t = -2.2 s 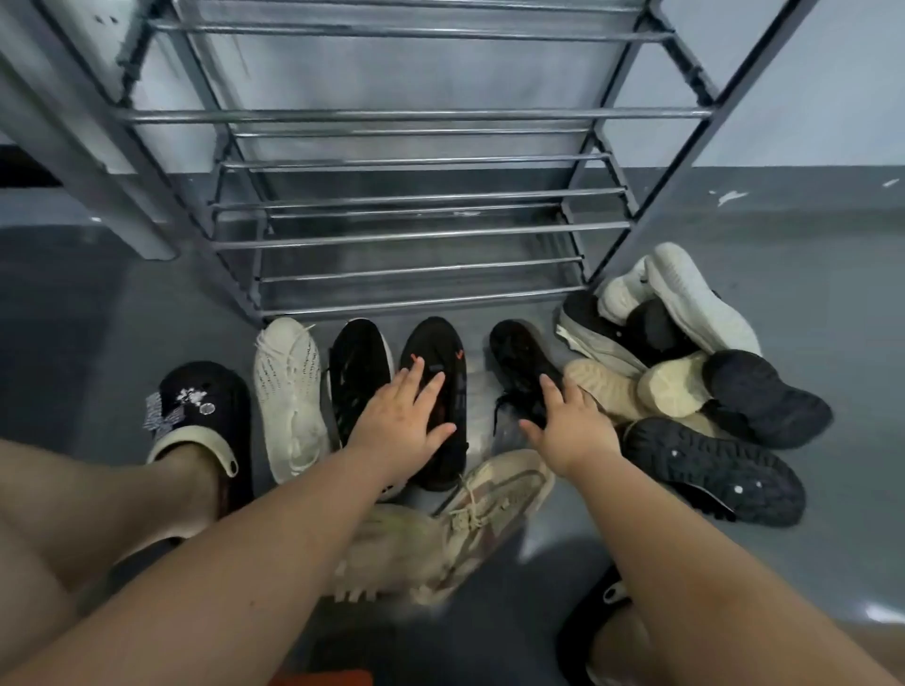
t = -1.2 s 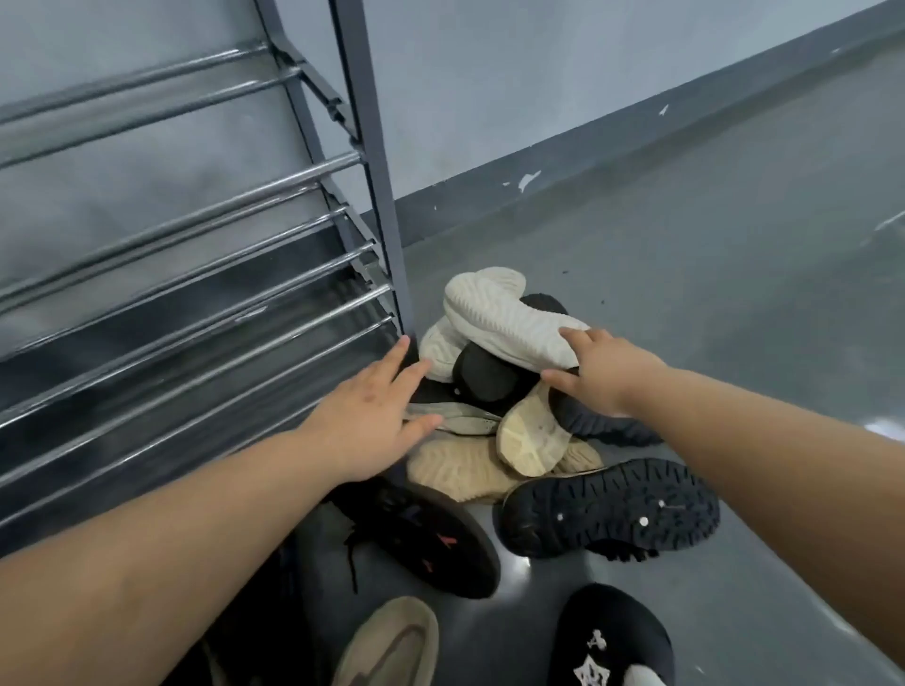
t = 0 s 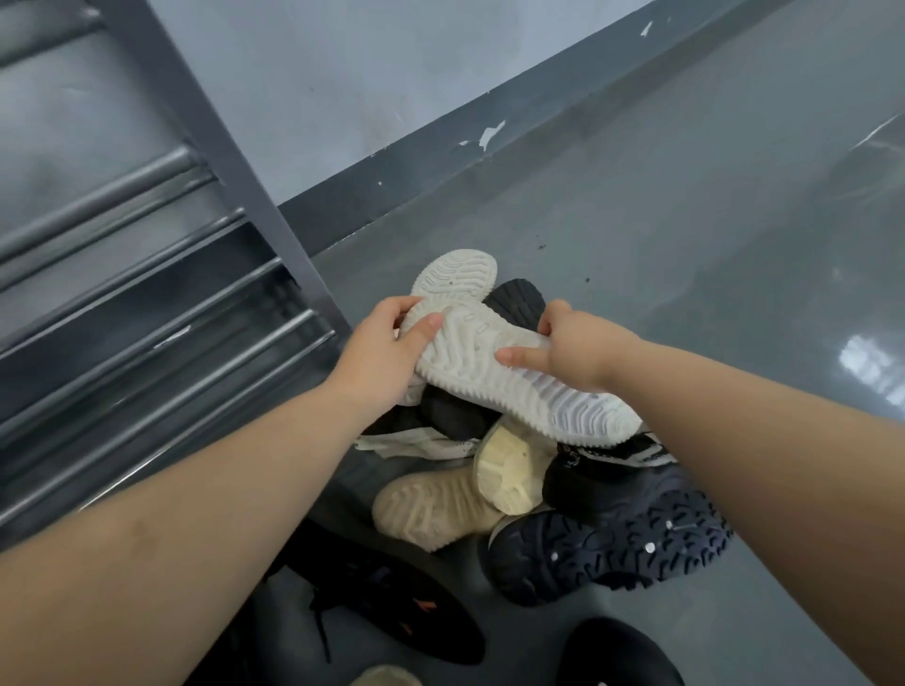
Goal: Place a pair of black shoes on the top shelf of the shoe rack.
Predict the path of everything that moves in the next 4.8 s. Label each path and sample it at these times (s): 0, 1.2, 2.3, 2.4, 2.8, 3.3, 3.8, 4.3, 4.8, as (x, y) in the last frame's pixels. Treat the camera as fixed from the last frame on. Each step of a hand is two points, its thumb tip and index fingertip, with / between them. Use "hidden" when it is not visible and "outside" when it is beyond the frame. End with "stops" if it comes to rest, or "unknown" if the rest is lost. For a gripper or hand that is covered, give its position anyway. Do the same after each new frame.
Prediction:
white lace-up sneaker: (512, 372) outside outside outside outside outside outside outside (283, 653)

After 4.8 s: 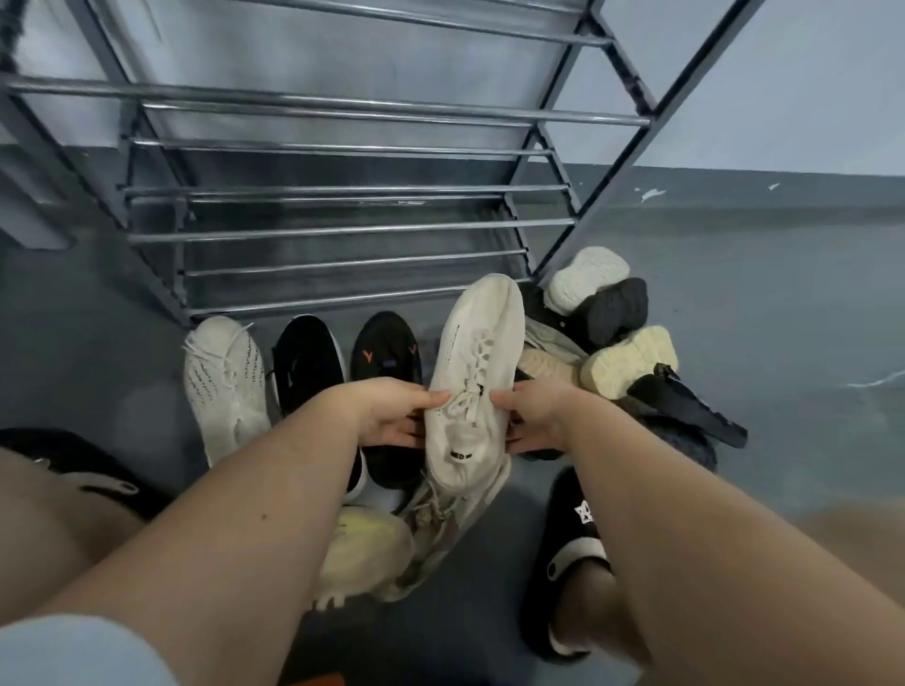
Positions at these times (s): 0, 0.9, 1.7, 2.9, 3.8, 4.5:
white lace-up sneaker: (474, 385) (541, 543) (537, 539) (518, 537) stops
black shoe with orange marks: (482, 355) (482, 355) (482, 355) (487, 391) (431, 362) (385, 391)
left hand: (452, 399)/(456, 407) (530, 541)/(512, 555) (520, 530)/(514, 529) (500, 395)/(504, 347) (472, 339)/(445, 319) (363, 338)/(372, 374)
right hand: (488, 399)/(483, 405) (563, 568)/(545, 568) (557, 579)/(536, 569) (539, 413)/(559, 402) (496, 347)/(496, 346) (412, 373)/(398, 404)

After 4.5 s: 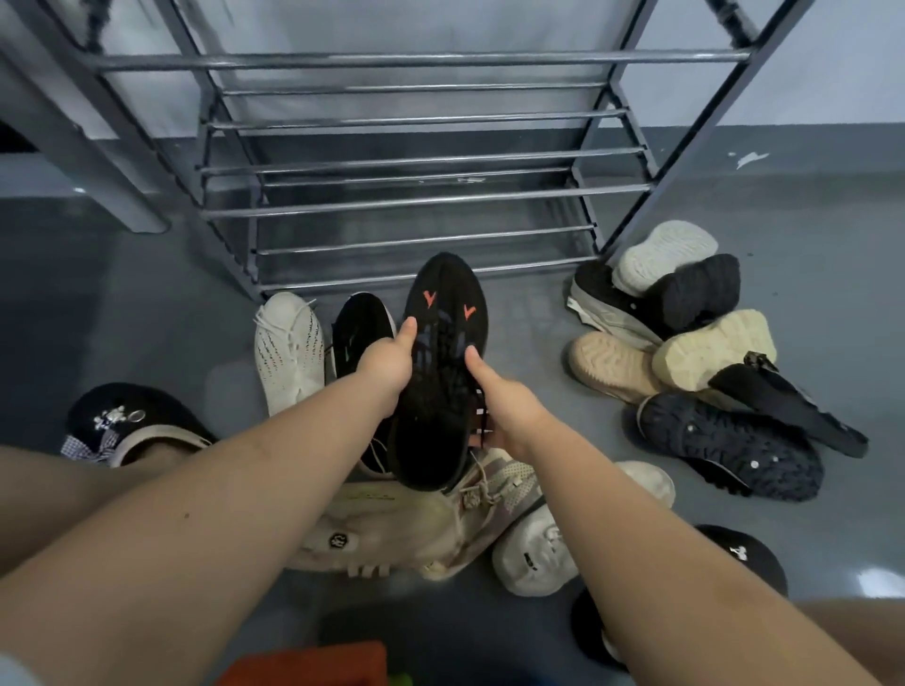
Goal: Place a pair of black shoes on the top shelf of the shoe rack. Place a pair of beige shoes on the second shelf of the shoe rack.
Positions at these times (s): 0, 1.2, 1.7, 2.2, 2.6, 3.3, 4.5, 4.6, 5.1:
black shoe with orange marks: (438, 371) (514, 383) (530, 366) (689, 314) outside outside outside outside outside
black shoe with orange marks: hidden (444, 373) (454, 363) (570, 297) (791, 133) outside outside outside outside
left hand: (414, 312)/(424, 350) (454, 405)/(427, 385) (439, 386)/(449, 372) (556, 322)/(572, 302) (820, 131)/(889, 116) outside outside outside (608, 209)/(610, 97)
right hand: (461, 348)/(447, 381) (508, 410)/(519, 386) (536, 400)/(545, 377) (695, 351)/(696, 327) outside unknown

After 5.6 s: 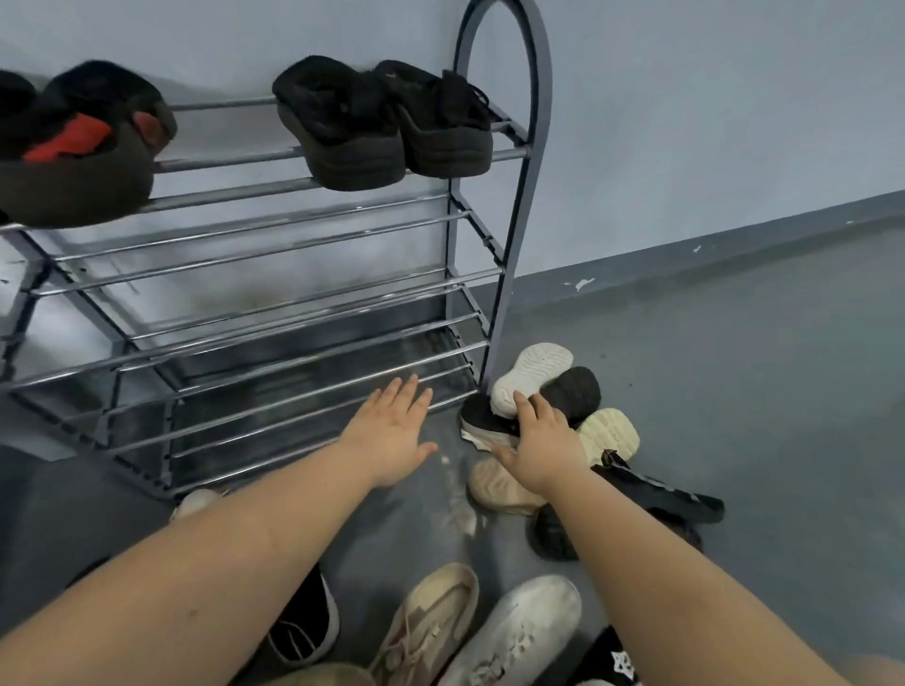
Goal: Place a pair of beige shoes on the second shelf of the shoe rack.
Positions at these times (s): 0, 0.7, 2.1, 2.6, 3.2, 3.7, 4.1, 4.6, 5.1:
black sneaker with grey pattern: (568, 395) (568, 395) (486, 394) (350, 426) (339, 463) (335, 481) (328, 547) (344, 526) (379, 502)
left hand: (440, 437)/(431, 378) (486, 422)/(482, 392) (480, 398)/(483, 356) (327, 431)/(323, 375) (328, 505)/(291, 411) (297, 498)/(324, 502) (309, 570)/(315, 573) (328, 541)/(335, 550) (365, 523)/(371, 525)
right hand: (492, 441)/(518, 385) (526, 410)/(535, 379) (476, 370)/(494, 363) (334, 399)/(363, 380) (330, 445)/(311, 463) (308, 503)/(312, 507) (297, 600)/(317, 586) (330, 558)/(356, 536) (368, 538)/(398, 511)

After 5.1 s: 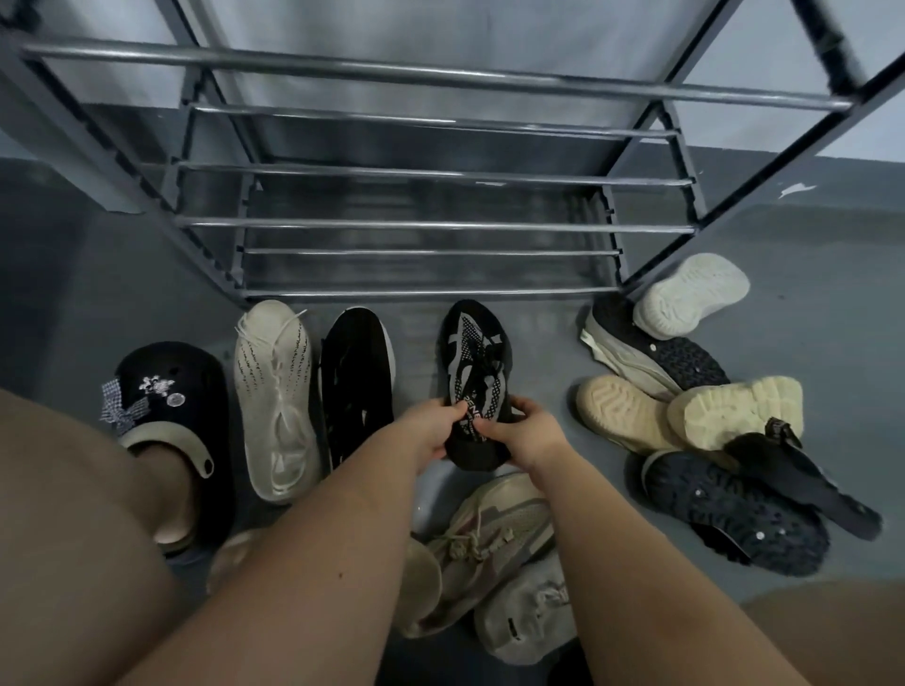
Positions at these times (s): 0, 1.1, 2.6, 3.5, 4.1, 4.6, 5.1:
black sneaker with grey pattern: (475, 382) (533, 356) stops
beige sneaker with pink panels: (735, 412) (735, 412) (735, 412) (723, 413) (548, 359) (492, 381) (484, 404)
left hand: (465, 405)/(464, 406) (522, 414)/(501, 369) (717, 431)/(701, 383) (701, 417)/(688, 387) (546, 386)/(562, 336) (451, 420)/(463, 360) (433, 404)/(447, 426)
right hand: (468, 424)/(498, 401) (559, 434)/(588, 403) (777, 432)/(798, 410) (724, 403)/(729, 376) (563, 378)/(592, 344) (480, 336)/(495, 359) (478, 439)/(482, 405)

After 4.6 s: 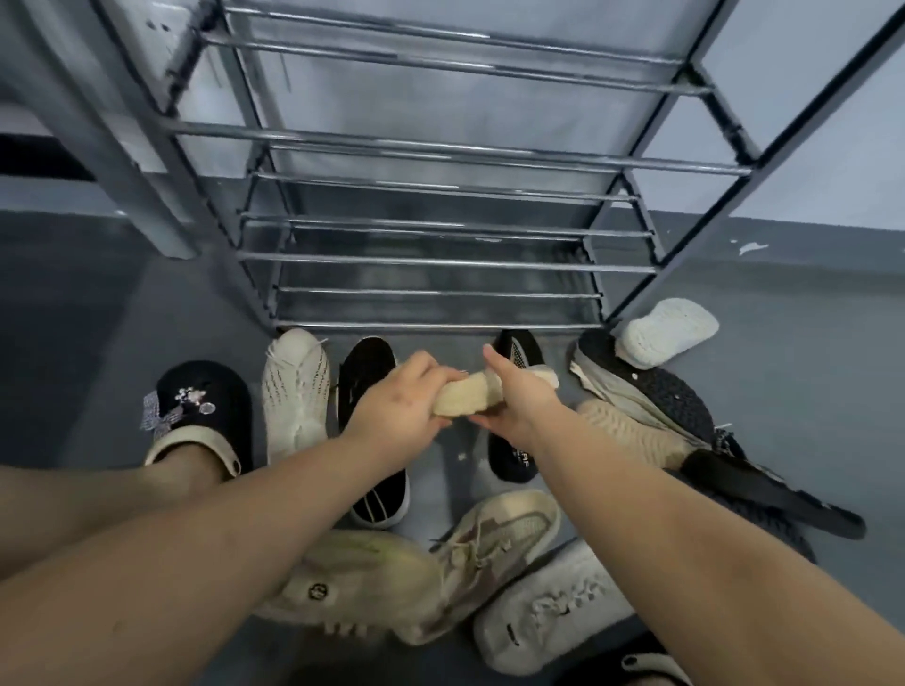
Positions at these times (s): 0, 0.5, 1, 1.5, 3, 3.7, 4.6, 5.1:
beige sneaker with pink panels: (488, 392) (480, 413) (486, 453) (593, 535) (536, 463) (451, 491) (446, 498) (491, 452)
beige sneaker with pink panels: (482, 559) (482, 559) (482, 559) (482, 559) (445, 424) (353, 470) (359, 468) (414, 430)
left hand: (452, 414)/(462, 365) (437, 403)/(449, 427) (452, 467)/(460, 467) (463, 517)/(455, 503) (428, 395)/(426, 406) (335, 437)/(326, 453) (355, 543)/(352, 547) (397, 485)/(405, 487)
right hand: (477, 348)/(490, 374) (475, 434)/(479, 410) (486, 463)/(477, 459) (587, 552)/(586, 541) (540, 487)/(541, 465) (450, 496)/(454, 487) (406, 561)/(424, 547) (479, 504)/(484, 486)

